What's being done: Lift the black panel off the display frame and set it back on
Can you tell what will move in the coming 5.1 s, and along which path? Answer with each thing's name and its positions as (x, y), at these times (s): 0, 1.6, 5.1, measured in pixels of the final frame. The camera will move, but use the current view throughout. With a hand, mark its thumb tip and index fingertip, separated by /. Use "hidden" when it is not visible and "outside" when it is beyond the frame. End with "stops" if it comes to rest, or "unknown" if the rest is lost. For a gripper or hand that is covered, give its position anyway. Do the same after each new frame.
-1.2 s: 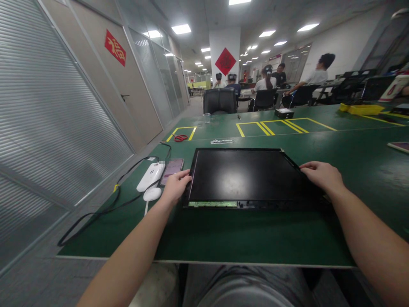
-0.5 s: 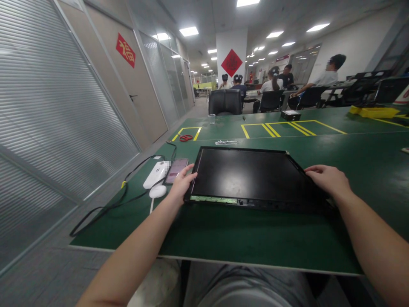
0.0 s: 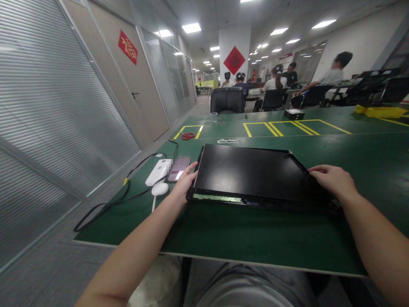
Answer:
black flat display panel: (253, 172) (252, 165) (348, 156)
left hand: (201, 171)/(196, 163) (205, 175)/(206, 158) (215, 185)/(217, 181)
right hand: (311, 173)/(309, 174) (309, 170)/(307, 171) (357, 169)/(368, 168)

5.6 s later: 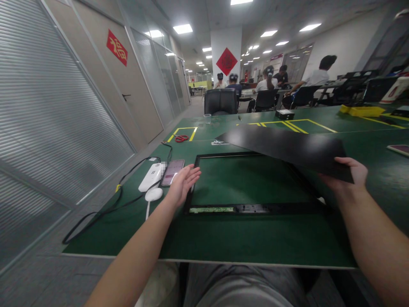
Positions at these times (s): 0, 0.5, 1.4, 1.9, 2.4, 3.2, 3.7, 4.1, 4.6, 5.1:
black flat display panel: (294, 161) (252, 168) (242, 173) (237, 170) (240, 173) (245, 177) stops
left hand: (190, 166)/(193, 166) (191, 176)/(194, 169) (193, 184)/(192, 170) (188, 179)/(189, 166) (193, 183)/(192, 169) (199, 187)/(198, 174) (202, 187)/(200, 173) (201, 187)/(200, 174) (201, 185)/(200, 172) (201, 181)/(199, 170)

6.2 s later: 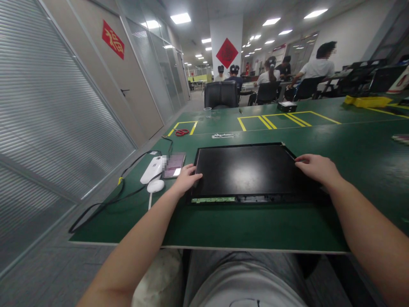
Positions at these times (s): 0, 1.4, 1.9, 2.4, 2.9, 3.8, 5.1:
left hand: (201, 175)/(201, 170) (209, 189)/(211, 176) (207, 196)/(212, 186) (193, 167)/(181, 148) (189, 162)/(174, 145) (191, 177)/(191, 177) unknown
right hand: (297, 163)/(296, 163) (298, 163)/(295, 163) (298, 163)/(295, 163) (297, 163)/(295, 163) (297, 163)/(294, 163) (304, 159)/(301, 158) (302, 163)/(299, 164)

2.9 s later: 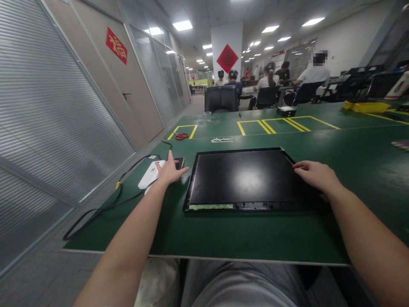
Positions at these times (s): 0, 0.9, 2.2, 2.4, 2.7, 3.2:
left hand: (188, 167)/(173, 150) (189, 183)/(189, 183) unknown
right hand: (296, 169)/(293, 169) (304, 165)/(301, 164) (302, 169)/(298, 170) (300, 170)/(297, 171) stops

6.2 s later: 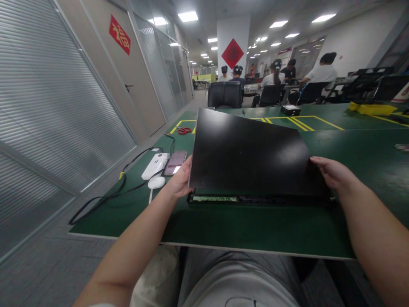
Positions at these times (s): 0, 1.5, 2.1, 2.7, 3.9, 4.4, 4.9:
black flat display panel: (252, 157) (311, 140) (343, 149) (339, 152) (333, 150) (300, 152) (262, 155)
left hand: (193, 166)/(202, 155) (193, 160)/(193, 178) (220, 193)/(222, 184) (219, 212)/(225, 190) (222, 205)/(225, 188) (211, 166)/(209, 164) (196, 158)/(196, 159)
right hand: (309, 160)/(306, 160) (344, 150)/(351, 149) (358, 157)/(377, 160) (348, 166)/(365, 166) (341, 165)/(356, 164) unknown

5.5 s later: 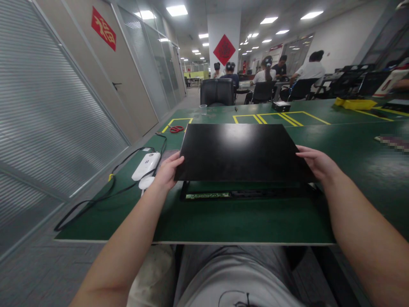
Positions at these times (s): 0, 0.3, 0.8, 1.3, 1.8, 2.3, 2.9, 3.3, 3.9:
left hand: (187, 159)/(188, 151) (188, 158)/(187, 149) (194, 163)/(193, 154) (197, 168)/(195, 162) stops
right hand: (296, 156)/(290, 147) (294, 156)/(295, 144) (291, 154)/(303, 140) (300, 155)/(302, 149) (303, 155)/(303, 150) stops

